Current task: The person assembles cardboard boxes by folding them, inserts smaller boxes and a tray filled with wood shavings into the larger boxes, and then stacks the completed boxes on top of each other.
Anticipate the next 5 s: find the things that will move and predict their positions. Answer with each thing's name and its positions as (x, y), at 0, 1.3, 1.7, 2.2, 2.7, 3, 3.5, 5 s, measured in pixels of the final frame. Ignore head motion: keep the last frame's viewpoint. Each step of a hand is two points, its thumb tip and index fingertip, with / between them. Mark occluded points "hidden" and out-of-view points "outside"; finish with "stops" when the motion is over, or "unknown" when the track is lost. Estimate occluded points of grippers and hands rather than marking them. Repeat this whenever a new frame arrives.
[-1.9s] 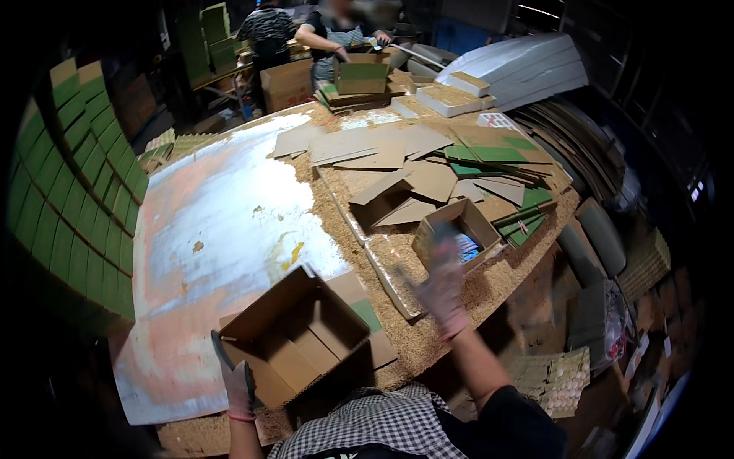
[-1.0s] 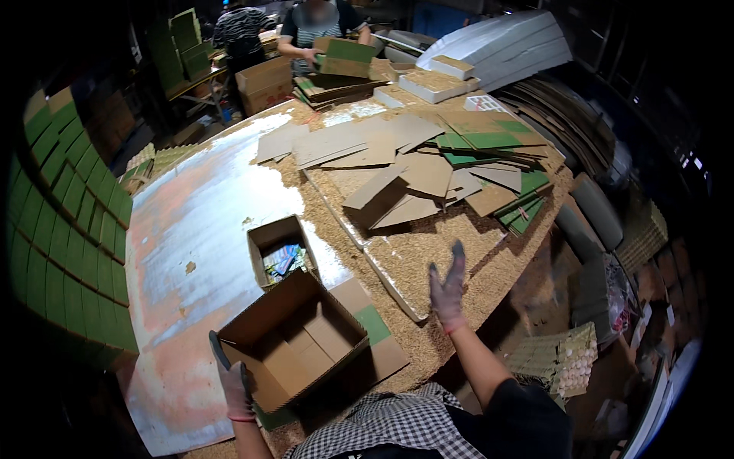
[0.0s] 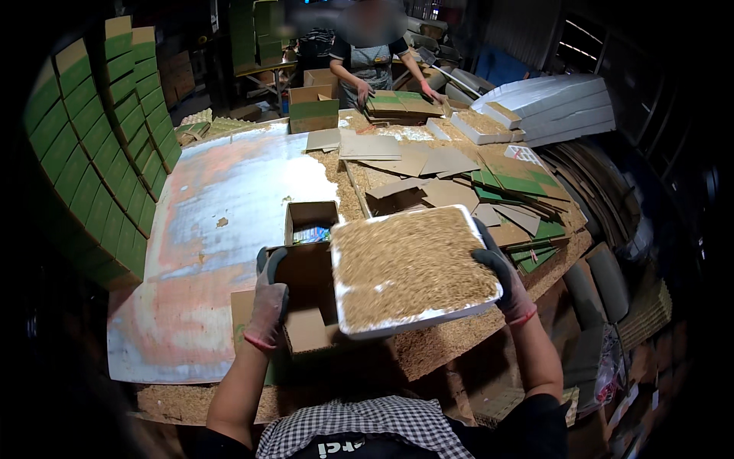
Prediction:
green and brown cardboard box: (304, 308) (326, 323) (326, 323) (326, 323) (328, 322) (328, 315) (323, 322) (272, 239)
cardboard liner sheet: hidden (337, 242) (323, 323) (269, 243) stops
colorful leaflet: hidden hidden hidden hidden hidden (315, 220) (265, 253) (265, 253)
green and brown cardboard box: (244, 321) (244, 321) (244, 321) (244, 321) (244, 321) (244, 321) (244, 321) (317, 315)
left hand: (285, 291)/(289, 259) (288, 282)/(304, 258) (317, 368)/(327, 354) (318, 337)/(312, 310) (274, 329)/(258, 302) (266, 315)/(243, 294) (287, 360)/(259, 338) (241, 321)/(228, 315)
right hand: (478, 255)/(469, 225) (392, 265)/(383, 261) (372, 345)/(364, 349) (304, 233)/(306, 234) (325, 233)/(327, 234) (332, 224)/(323, 222) (375, 306)/(361, 289) (383, 312)/(392, 298)

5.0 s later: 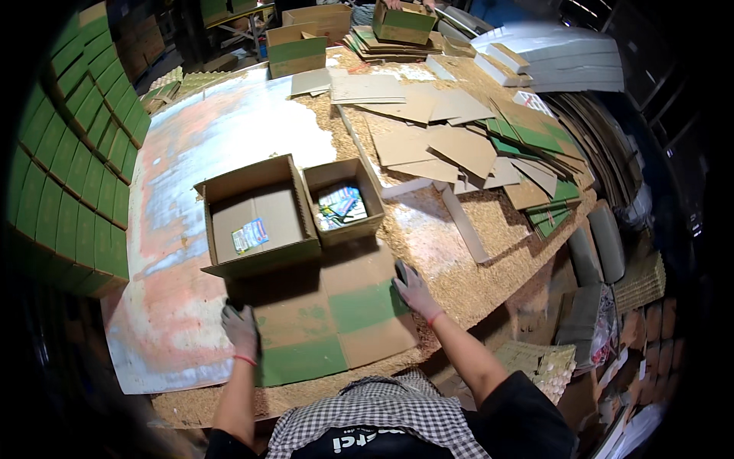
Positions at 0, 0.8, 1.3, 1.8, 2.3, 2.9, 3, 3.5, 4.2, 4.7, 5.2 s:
green and brown cardboard box: (327, 316) (404, 257) (418, 277) (418, 286) (421, 293) (378, 289) (410, 263) (388, 293) (390, 290) (463, 319) (403, 294)
white foam tray of wood shavings: (487, 220) (487, 220) (487, 220) (487, 220) (487, 220) (487, 220) (487, 220) (480, 222) (483, 237) (472, 268) (388, 305)
left hand: (236, 306)/(220, 301) (328, 299)/(306, 268) (308, 272)/(288, 250) (430, 303)/(439, 271) (451, 318)/(465, 301) (300, 302)/(281, 261) (301, 307)/(297, 288) (319, 299)/(295, 261) (319, 290)/(313, 265) (385, 274)/(394, 233) (323, 299)/(309, 271)
right hand: (391, 279)/(399, 261) (438, 196)/(441, 161) (486, 276)/(469, 265) (414, 290)/(397, 282) (408, 183)/(411, 153) (434, 303)/(417, 272) (420, 327)/(402, 276) (506, 240)/(526, 244) (522, 253)/(516, 242) (515, 257)/(495, 228) (407, 243)/(401, 229)

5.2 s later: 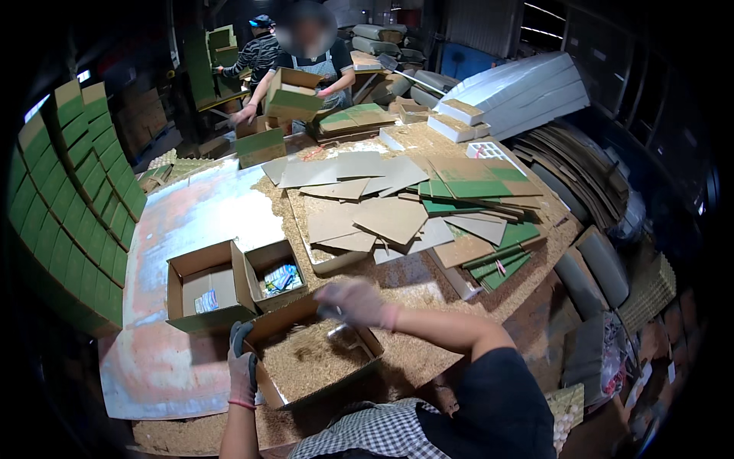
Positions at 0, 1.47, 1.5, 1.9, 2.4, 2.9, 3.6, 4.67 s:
green and brown cardboard box: (210, 288) (210, 288) (210, 288) (228, 287) (223, 335) (221, 356) (233, 329) (233, 329)
cardboard liner sheet: (209, 289) (209, 289) (209, 289) (233, 286) hidden hidden hidden hidden
colorful leaflet: (206, 302) (206, 302) (206, 302) (223, 298) hidden hidden hidden hidden
green and brown cardboard box: (312, 350) (299, 356) (302, 352) (268, 228) (173, 285) (175, 305) (202, 297) (202, 297)
cardboard liner sheet: (391, 219) (310, 367) (317, 361) (293, 232) (173, 297) (175, 312) (171, 304) (171, 304)
stack of flattened green and brown boxes: (479, 184) (479, 184) (479, 184) (479, 184) (479, 184) (479, 184) (479, 184) (453, 169)
left hand: (255, 349)/(250, 327) (300, 372)/(271, 351) (303, 370)/(275, 348) (199, 322)/(187, 303) (199, 367)/(198, 352) (188, 380)/(193, 376) (330, 353)/(332, 343) (452, 179)/(459, 193)
right hand: (329, 310)/(324, 298) (356, 331)/(367, 312) (359, 325)/(370, 309) (349, 217)/(346, 209) (239, 272)/(229, 259) (220, 294)/(220, 289) (519, 283)/(532, 273) (514, 181)/(498, 161)

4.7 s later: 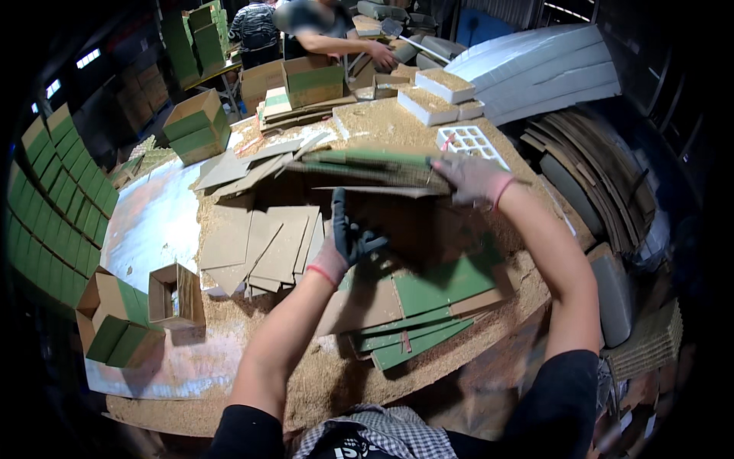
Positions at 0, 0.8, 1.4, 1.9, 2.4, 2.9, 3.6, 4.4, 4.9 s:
stack of flattened green and brown boxes: (378, 170) (386, 141) (402, 275) (396, 275) (420, 288) (438, 276) (169, 304) (201, 360) (184, 400)
grey creased cardboard sheet: hidden hidden hidden hidden hidden hidden hidden (198, 317) (141, 310)
left hand: (347, 194)/(374, 208) (383, 195)/(390, 190) (268, 244)/(295, 257) (290, 300)/(307, 293) (350, 321)/(334, 278) (351, 314)/(328, 273) (136, 382)/(123, 354) (160, 397)/(155, 383) (128, 408)/(134, 399)
right hand: (462, 196)/(439, 163) (476, 143)/(454, 115) (467, 331)/(461, 319) (486, 222)/(479, 218) (516, 244)/(494, 250) (544, 240)/(527, 234) (310, 258)/(301, 241) (269, 308)/(268, 293) (210, 361)/(222, 348)

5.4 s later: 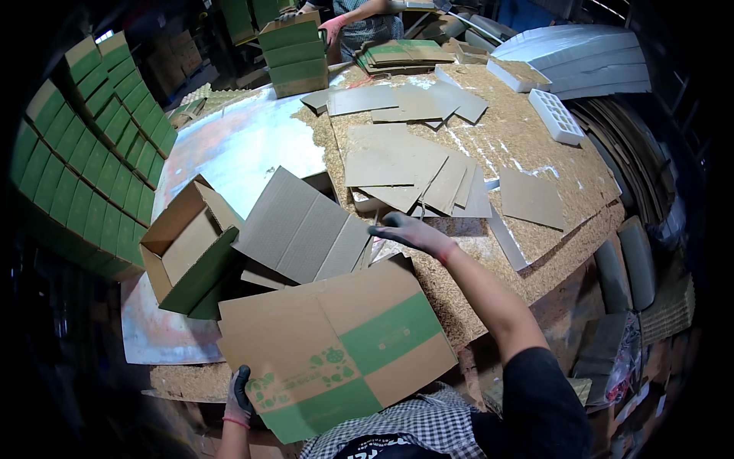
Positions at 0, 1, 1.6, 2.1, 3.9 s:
stack of flattened green and brown boxes: (335, 347) (348, 319) (407, 292) (509, 263) (509, 263)
grey creased cardboard sheet: (304, 229) (463, 119) stops
green and brown cardboard box: hidden hidden hidden (455, 219) (474, 252)
left hand: (244, 367)/(256, 358) (256, 335)/(273, 328) (333, 297)/(313, 282) (351, 281)/(325, 225) (328, 253)/(322, 223)
right hand: (382, 233)/(389, 223) (425, 294)/(432, 261) (468, 222)/(483, 210) (510, 183)/(510, 155) (423, 292)/(431, 264)

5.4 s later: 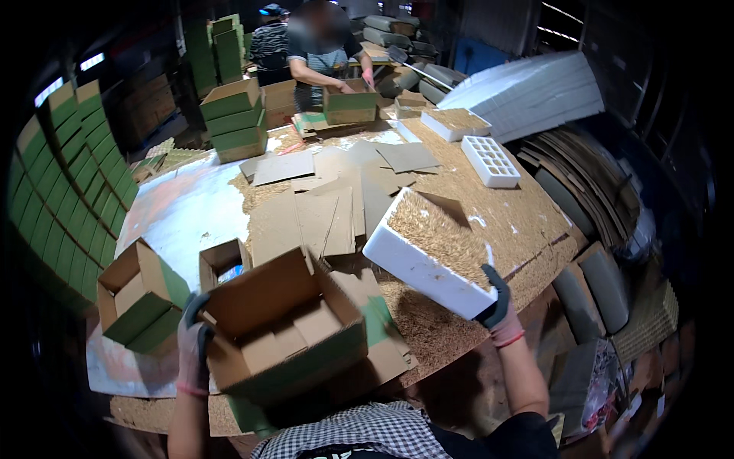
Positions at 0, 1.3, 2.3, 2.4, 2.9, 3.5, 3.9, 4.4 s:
green and brown cardboard box: (161, 327) (161, 327) (161, 327) (161, 327) (161, 327) (170, 330) (187, 326) (211, 342)
green and brown cardboard box: (135, 293) (135, 293) (135, 293) (135, 293) (135, 293) (164, 312) (176, 312) (199, 335)
green and brown cardboard box: (284, 327) (263, 327) (284, 339) (279, 336) (229, 223) (135, 262) (138, 274) (156, 279)
white foam tray of wood shavings: (434, 252) (274, 329) hidden hidden hidden hidden hidden hidden
cardboard liner sheet: hidden (416, 290) (277, 344) (278, 350) (222, 248) (159, 264) (126, 273) (148, 279)
left hand: (204, 325)/(207, 306) (191, 321)/(190, 297) (243, 365)/(218, 339) (267, 364)/(223, 335) (150, 342)/(139, 324) (138, 333)/(117, 326) (131, 345)/(135, 333) (166, 351)/(166, 339)
right hand: (488, 271)/(476, 263) (438, 317)/(445, 289) (321, 317)/(302, 302) (310, 336)/(288, 317) (273, 221)/(268, 223) (150, 241)/(155, 239) (173, 251)/(179, 247) (213, 276)/(212, 260)

